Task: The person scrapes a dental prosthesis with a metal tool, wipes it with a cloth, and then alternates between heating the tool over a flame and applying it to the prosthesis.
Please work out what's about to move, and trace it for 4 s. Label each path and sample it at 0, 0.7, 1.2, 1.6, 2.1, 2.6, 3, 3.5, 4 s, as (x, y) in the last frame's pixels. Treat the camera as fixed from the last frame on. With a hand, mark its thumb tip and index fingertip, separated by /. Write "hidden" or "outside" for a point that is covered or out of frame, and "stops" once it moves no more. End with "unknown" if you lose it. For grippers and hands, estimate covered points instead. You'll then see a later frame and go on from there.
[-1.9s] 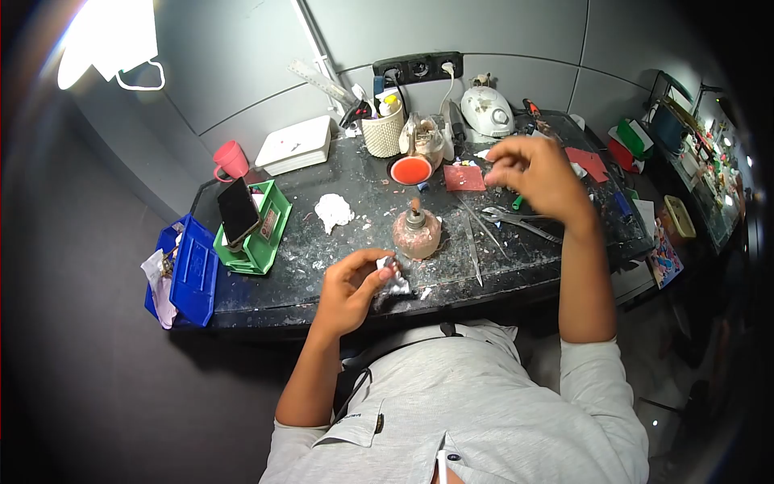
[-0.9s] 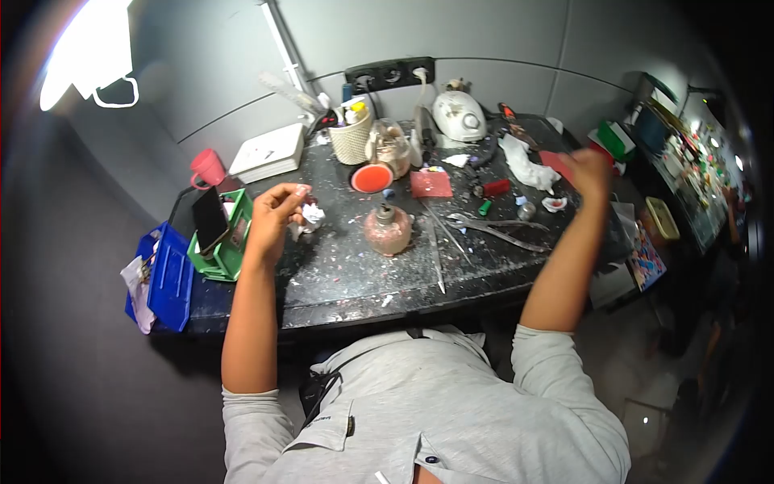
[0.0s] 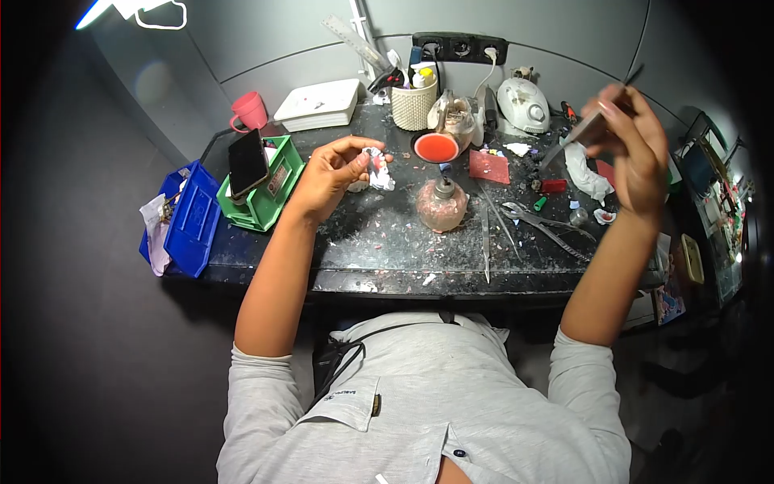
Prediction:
wax knife with wooden handle: (590, 121) (493, 144) (497, 143) (497, 145) (495, 146) (496, 146) (496, 146) (496, 134) (497, 130)
right hand: (608, 107)/(599, 95) (505, 125)/(508, 127) (507, 123)/(507, 127) (506, 124)/(507, 127) (505, 125)/(507, 128) (504, 125)/(506, 129) (503, 125)/(505, 129) (509, 124)/(505, 118) (507, 125)/(503, 115)

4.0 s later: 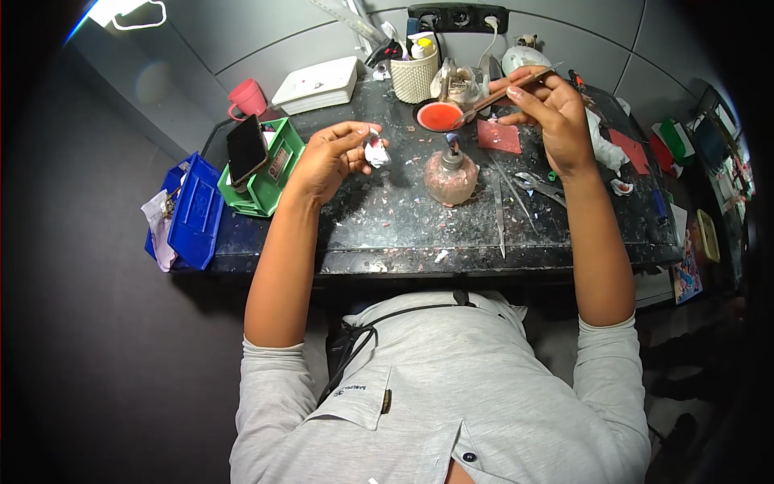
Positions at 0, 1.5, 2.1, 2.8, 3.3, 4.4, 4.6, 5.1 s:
white dental cast with pink wax prosthesis: (376, 149) (372, 197) (351, 160) (364, 153) (394, 176) (401, 188) stops
wax knife with wooden handle: (503, 93) (505, 106) (508, 92) (507, 102) (501, 107) (507, 97) (505, 97) (476, 136)
left hand: (365, 129)/(380, 130) (363, 208)/(370, 190) (336, 160)/(343, 144) (330, 113)/(372, 142) (381, 140)/(402, 182) (391, 146)/(403, 188) stops
right hand: (513, 88)/(508, 79) (525, 95)/(512, 84) (516, 89)/(509, 79) (524, 93)/(514, 84) (515, 104)/(501, 91) (510, 94)/(508, 83) (512, 93)/(509, 81) (478, 143)/(471, 122)

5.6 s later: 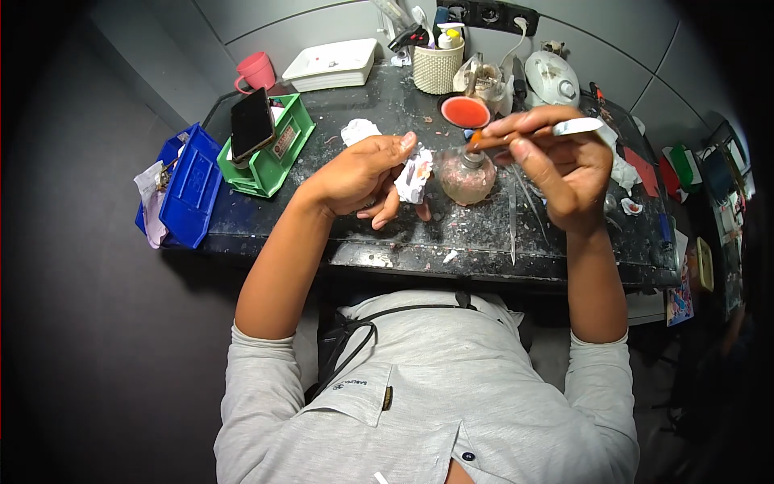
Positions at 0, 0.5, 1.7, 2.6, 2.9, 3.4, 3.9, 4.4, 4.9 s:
wax knife with wooden handle: (524, 136) (546, 108) (502, 147) (550, 101) (543, 104) (498, 150) stops
left hand: (409, 131)/(421, 180) (408, 129)/(420, 177) (415, 135)/(420, 178) (407, 131)/(433, 166) (407, 133)/(426, 166) (408, 133)/(419, 168) stops
right hand: (528, 139)/(523, 120) (560, 102)/(557, 89) (504, 154)/(499, 134) (561, 102)/(558, 89) (546, 101)/(546, 87) (507, 155)/(502, 134) (500, 158)/(496, 137) stops

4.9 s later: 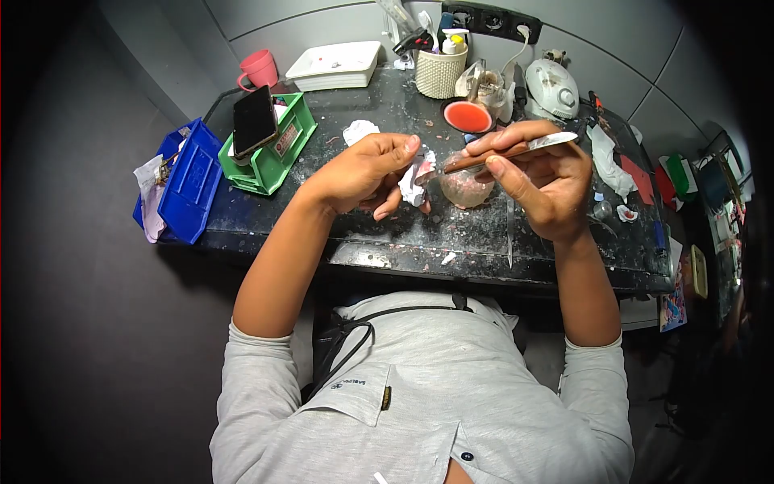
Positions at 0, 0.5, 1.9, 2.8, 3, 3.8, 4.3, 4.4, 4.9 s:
white dental cast with pink wax prosthesis: (417, 178) (416, 176) (416, 174) (413, 172) (414, 174) (413, 173) (414, 172) (414, 173) (388, 165)
wax knife with wooden handle: (498, 156) (510, 147) (505, 141) (542, 114) (528, 128) (502, 152) (546, 115) (548, 114) (565, 118)
left hand: (413, 137)/(420, 171) (413, 134)/(418, 174) (412, 133)/(418, 171) (409, 131)/(416, 171) (411, 133)/(416, 172) (411, 133)/(419, 174) (410, 132)/(419, 172) (411, 134)/(421, 173) (389, 135)/(390, 151)
right hand: (499, 160)/(498, 138) (514, 150)/(513, 131) (511, 146)/(507, 126) (553, 110)/(549, 100) (536, 129)/(530, 114) (508, 155)/(506, 137) (552, 112)/(550, 99) (554, 111)/(552, 98) (558, 132)/(559, 129)

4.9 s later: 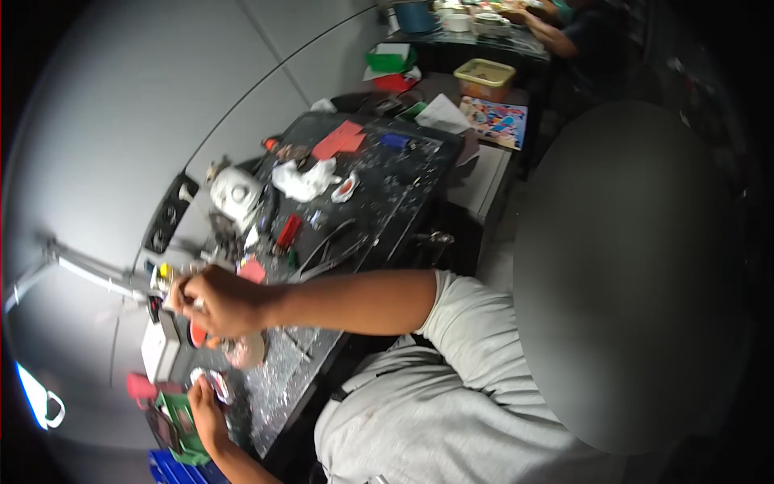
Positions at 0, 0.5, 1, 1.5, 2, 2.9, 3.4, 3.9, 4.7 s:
black smartphone: (164, 426) (164, 426) (157, 415) (152, 423) (154, 425) (159, 421) (161, 424) (170, 440) (170, 436)
left hand: (197, 376)/(211, 378) (214, 371)/(222, 385) (166, 403)/(146, 416) (157, 416)/(143, 430) (163, 426)/(142, 434) (169, 435)/(157, 444) (169, 438)/(159, 447) (175, 445)/(163, 456) (177, 446)/(168, 458)

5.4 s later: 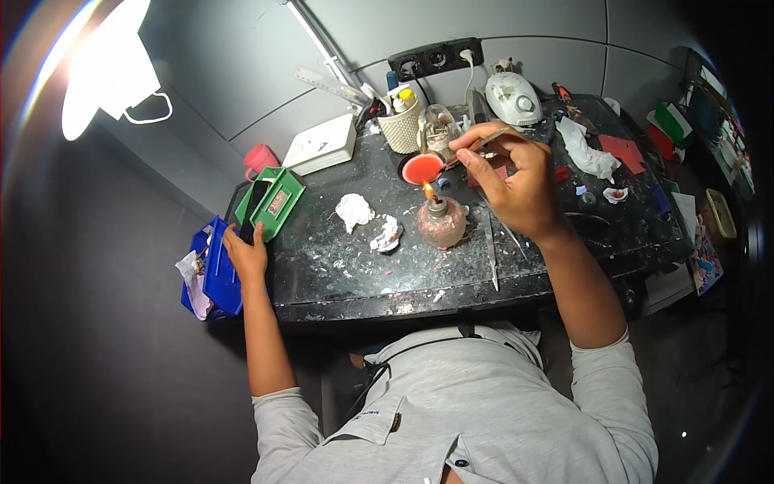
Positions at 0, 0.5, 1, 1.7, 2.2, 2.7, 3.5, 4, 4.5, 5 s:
left hand: (260, 222)/(233, 224) (263, 243)/(240, 237) (269, 241)/(243, 230) (266, 239)/(239, 239) stops

